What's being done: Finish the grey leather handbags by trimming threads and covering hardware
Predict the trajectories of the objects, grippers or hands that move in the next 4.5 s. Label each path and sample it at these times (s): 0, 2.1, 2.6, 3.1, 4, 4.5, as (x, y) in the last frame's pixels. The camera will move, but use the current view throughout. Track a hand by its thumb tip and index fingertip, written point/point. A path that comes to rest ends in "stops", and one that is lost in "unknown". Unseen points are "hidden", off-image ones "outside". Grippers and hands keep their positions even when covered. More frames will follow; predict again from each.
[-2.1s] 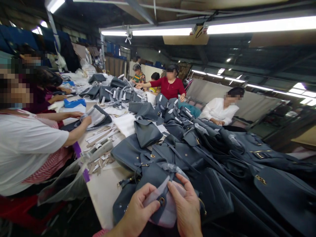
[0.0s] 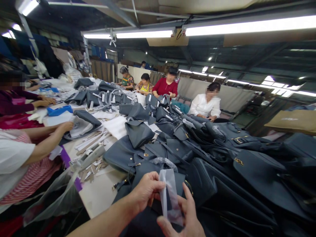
translucent white wrapping sheet: (170, 196) (165, 203) (170, 200) (163, 205) (160, 192) (160, 193)
grey leather handbag: (156, 191) (156, 195) (157, 195) (157, 195) (149, 191) (151, 189)
left hand: (167, 186)/(160, 182) (170, 183)/(166, 183) (173, 183)/(168, 183) (170, 187)/(166, 186) (163, 223)/(156, 212) (153, 208)/(152, 216)

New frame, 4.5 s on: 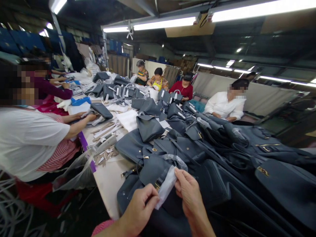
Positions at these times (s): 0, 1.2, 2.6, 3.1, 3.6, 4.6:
translucent white wrapping sheet: (166, 186) (166, 180) hidden hidden (170, 180) (163, 195)
grey leather handbag: (158, 181) (166, 175) hidden hidden (167, 183) (157, 178)
left hand: (159, 199)/(157, 206) (168, 174)/(169, 174) unknown

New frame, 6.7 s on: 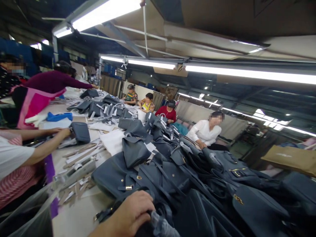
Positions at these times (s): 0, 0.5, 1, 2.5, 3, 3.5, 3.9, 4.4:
grey leather handbag: (146, 225) (146, 220) (178, 119) (197, 157) stops
grey leather handbag: hidden hidden (148, 226) outside outside outside outside outside

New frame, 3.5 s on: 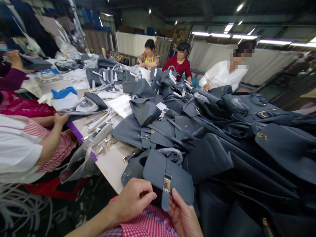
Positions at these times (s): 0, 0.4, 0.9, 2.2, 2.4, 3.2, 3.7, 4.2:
left hand: (157, 192)/(154, 201) (163, 193)/(165, 190) (167, 195)/(162, 195) (163, 189)/(160, 189) (162, 184)/(159, 189) (171, 207)/(168, 215) (117, 186)/(124, 181) (159, 187)/(158, 193)
right hand: (170, 188)/(168, 188) (171, 191)/(167, 191) (172, 193)/(170, 195) (171, 193)/(165, 191) (170, 193)/(164, 193) (173, 191)/(167, 192) (176, 192)/(168, 192) (173, 193)/(167, 194)

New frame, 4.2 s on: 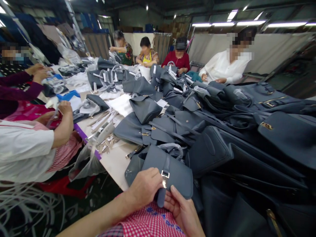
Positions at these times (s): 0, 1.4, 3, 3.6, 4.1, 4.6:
grey leather handbag: (167, 174) (159, 173) (164, 170) (170, 169) (169, 169) (167, 167)
left hand: (158, 181)/(158, 186) (146, 188)/(144, 190) (176, 183)/(190, 176) (184, 176)/(184, 173) (185, 177)/(187, 180) (187, 182)/(188, 185)
right hand: (171, 185)/(166, 188) (149, 180)/(148, 183) unknown

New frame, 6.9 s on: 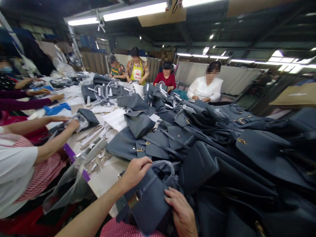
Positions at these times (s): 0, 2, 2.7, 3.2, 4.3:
grey leather handbag: (152, 197) (150, 197) (145, 190) (147, 191) (149, 193)
left hand: (149, 164)/(152, 167) (166, 166)/(162, 170) (165, 161)/(166, 165) (150, 182)/(150, 178) (152, 193)/(149, 190)
right hand: (175, 202)/(164, 202) (169, 203)/(162, 196) (156, 177)/(154, 184) (148, 191)/(146, 185) (155, 190)/(156, 184)

